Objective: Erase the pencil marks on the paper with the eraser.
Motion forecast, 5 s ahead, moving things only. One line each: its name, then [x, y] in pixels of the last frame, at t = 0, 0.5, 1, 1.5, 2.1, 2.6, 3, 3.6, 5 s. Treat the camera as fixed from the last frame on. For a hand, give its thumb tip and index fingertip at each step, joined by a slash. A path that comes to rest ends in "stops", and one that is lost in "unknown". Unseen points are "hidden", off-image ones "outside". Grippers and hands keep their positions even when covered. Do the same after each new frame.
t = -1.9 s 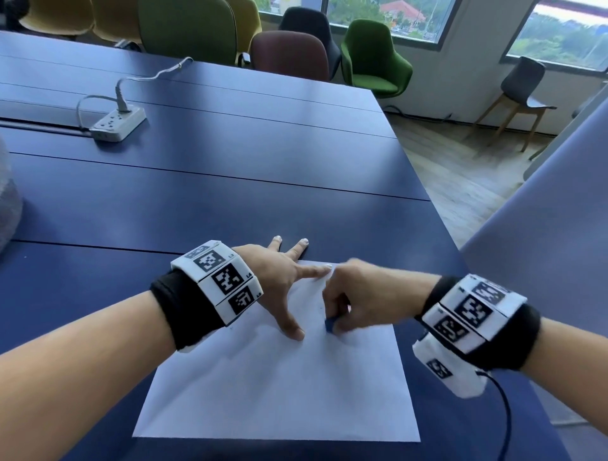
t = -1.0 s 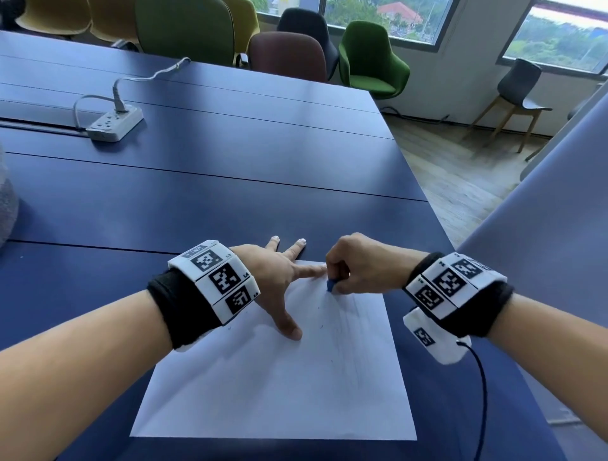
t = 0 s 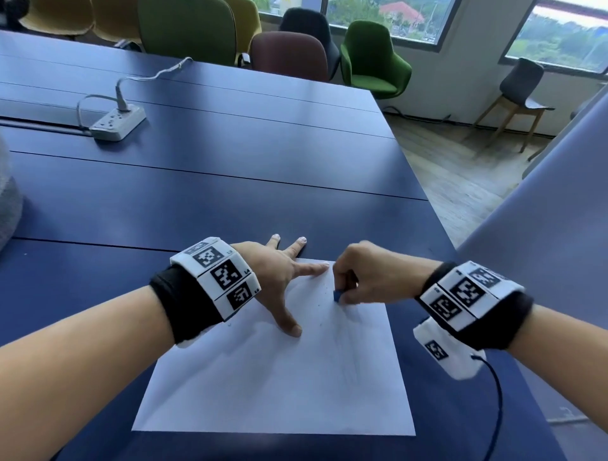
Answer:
blue eraser: [337, 296] [339, 334] [332, 334] [335, 361] [348, 371] [344, 360] [335, 295] [336, 358] [343, 306]
left hand: [298, 338]/[328, 262] [299, 339]/[327, 263] [298, 338]/[327, 262] [299, 338]/[327, 262] [300, 339]/[327, 263] [298, 339]/[327, 263] [298, 340]/[328, 263] [298, 340]/[326, 264] [291, 353]/[315, 271]
right hand: [341, 300]/[345, 299] [345, 337]/[350, 335] [337, 339]/[340, 335] [341, 360]/[342, 361] [354, 371]/[357, 371] [348, 361]/[351, 357] [338, 301]/[345, 299] [341, 359]/[342, 358] [344, 311]/[342, 311]

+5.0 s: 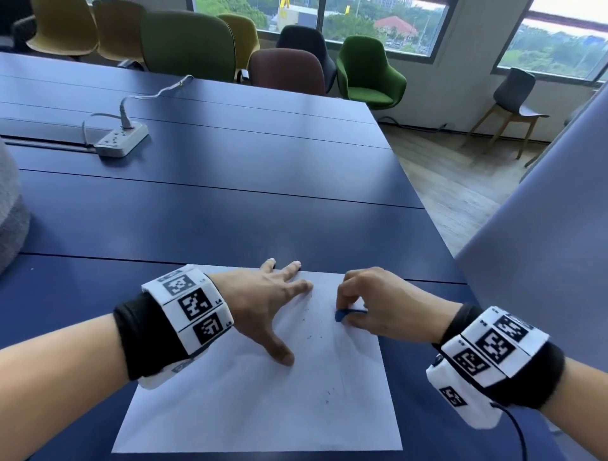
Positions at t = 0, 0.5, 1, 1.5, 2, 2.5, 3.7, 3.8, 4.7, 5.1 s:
blue eraser: [342, 314] [329, 302] [330, 292] [336, 294] [331, 327] [335, 328] [343, 368] [343, 371] [339, 290] [341, 295]
left hand: [291, 361]/[314, 280] [290, 363]/[320, 281] [287, 366]/[319, 283] [287, 364]/[319, 282] [287, 366]/[320, 283] [288, 366]/[318, 282] [287, 365]/[319, 284] [287, 366]/[319, 284] [287, 366]/[319, 280] [283, 370]/[327, 283]
right hand: [343, 318]/[341, 319] [324, 302]/[323, 301] [331, 294]/[331, 294] [341, 297]/[342, 298] [338, 331]/[340, 331] [340, 331]/[342, 332] [350, 370]/[350, 369] [349, 374]/[353, 375] [344, 292]/[343, 294] [345, 297]/[348, 297]

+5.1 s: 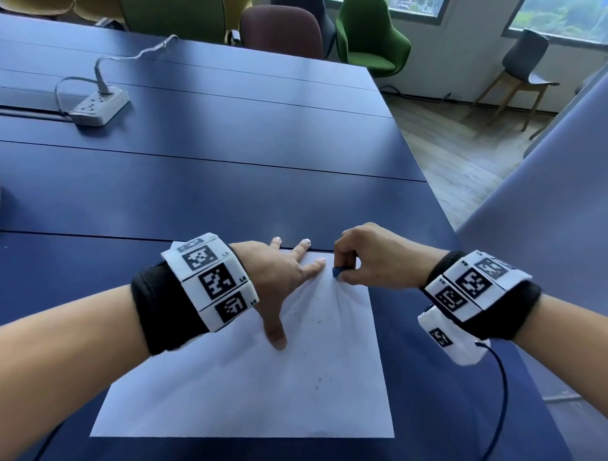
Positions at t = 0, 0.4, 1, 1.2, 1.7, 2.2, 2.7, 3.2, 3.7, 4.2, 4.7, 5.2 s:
blue eraser: [337, 272] [338, 293] [335, 288] [336, 287] [337, 280] [342, 298] [335, 298] [345, 333] [343, 325] [347, 364] [346, 302] [350, 276]
left hand: [277, 349]/[322, 260] [277, 350]/[323, 258] [277, 349]/[318, 256] [283, 346]/[320, 265] [304, 361]/[333, 267] [302, 362]/[331, 267] [303, 362]/[345, 277] [303, 362]/[341, 274] [305, 362]/[345, 276] [304, 362]/[342, 275] [304, 362]/[342, 275] [303, 364]/[339, 268]
right hand: [341, 275]/[344, 274] [343, 296]/[343, 294] [338, 290]/[345, 286] [340, 292]/[351, 290] [341, 285]/[345, 285] [348, 303]/[350, 302] [340, 304]/[344, 301] [351, 337]/[356, 336] [350, 330]/[354, 327] [356, 366]/[356, 362] [351, 304]/[353, 301] [355, 281]/[358, 280]

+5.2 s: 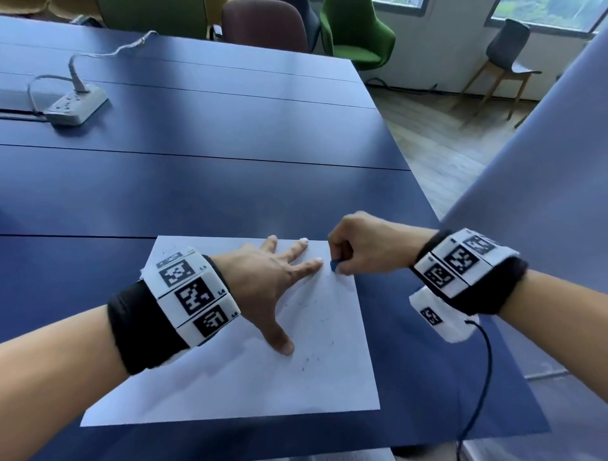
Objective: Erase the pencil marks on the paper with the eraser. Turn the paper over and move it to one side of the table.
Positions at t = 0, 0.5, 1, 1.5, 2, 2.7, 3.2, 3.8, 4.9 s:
white sheet of paper: [242, 318] [242, 318] [242, 318] [242, 318] [242, 318] [242, 318] [242, 318] [246, 312] [237, 259]
blue eraser: [334, 265] [334, 306] [332, 335] [320, 309] [332, 299] [336, 270] [369, 231] hidden [366, 232]
left hand: [289, 353]/[323, 258] [289, 354]/[323, 257] [288, 352]/[313, 250] [290, 352]/[309, 248] [290, 353]/[309, 248] [289, 351]/[309, 248] [290, 349]/[297, 240] [280, 347]/[290, 247] [120, 181]/[117, 184]
right hand: [340, 270]/[342, 268] [342, 313]/[344, 310] [338, 337]/[339, 332] [326, 312]/[329, 308] [341, 303]/[345, 304] [350, 271]/[339, 275] [376, 230]/[378, 228] [327, 257]/[322, 234] [343, 204]/[345, 181]

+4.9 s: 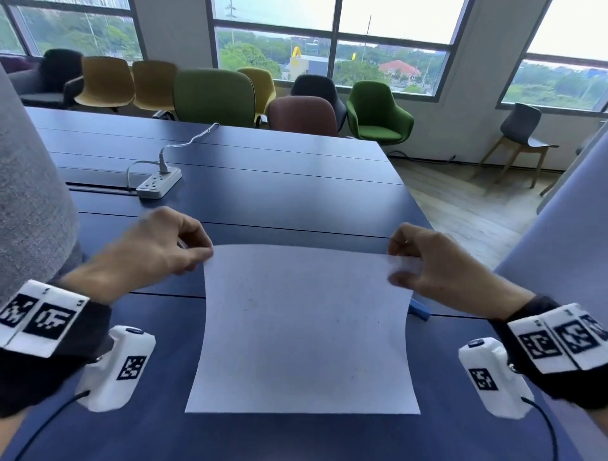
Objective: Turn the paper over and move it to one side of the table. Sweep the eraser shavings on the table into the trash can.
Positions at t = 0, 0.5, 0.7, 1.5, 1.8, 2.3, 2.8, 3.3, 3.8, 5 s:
white sheet of paper: [305, 325] [296, 272] [297, 265] [329, 217] [339, 246] [339, 254] [346, 255] stops
blue eraser: [418, 311] [418, 311] [418, 311] [411, 303] [414, 273] [406, 271] [400, 268] stops
left hand: [209, 253]/[208, 256] [191, 214]/[191, 199] [200, 210]/[195, 197] [258, 153]/[256, 154] [279, 193]/[278, 193] [281, 208]/[280, 209] [205, 309]/[185, 278] [331, 391]/[303, 328] [274, 319]/[244, 275] [429, 400]/[366, 349]
right hand: [390, 278]/[392, 260] [398, 243]/[406, 232] [396, 243]/[407, 235] [407, 310]/[419, 304] [419, 276]/[421, 281] [395, 263]/[396, 264] [422, 346]/[413, 326] [407, 440]/[401, 408] [444, 459]/[423, 405] outside/[433, 414]

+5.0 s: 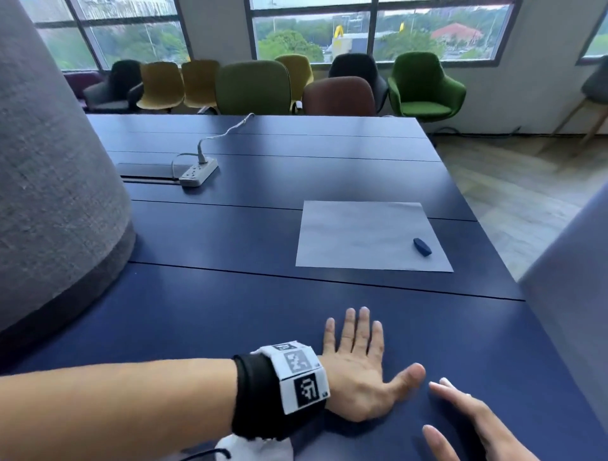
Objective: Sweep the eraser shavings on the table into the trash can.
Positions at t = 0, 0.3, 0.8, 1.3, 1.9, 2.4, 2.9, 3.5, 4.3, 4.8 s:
left hand: [430, 370]/[378, 323] [299, 308]/[266, 280] [350, 368]/[322, 310] [345, 262]/[333, 253] [292, 293]/[290, 267] [301, 291]/[299, 258] [318, 309]/[314, 271] [359, 314]/[348, 270] [369, 322]/[359, 274] [371, 328]/[357, 280]
right hand: [435, 450]/[434, 384] [430, 450]/[430, 396] [421, 442]/[419, 394] [268, 451]/[264, 416] [257, 416]/[298, 381] [264, 392]/[307, 324] [380, 375]/[425, 328] [332, 429]/[362, 350] [438, 413]/[469, 347] [461, 448]/[486, 389]

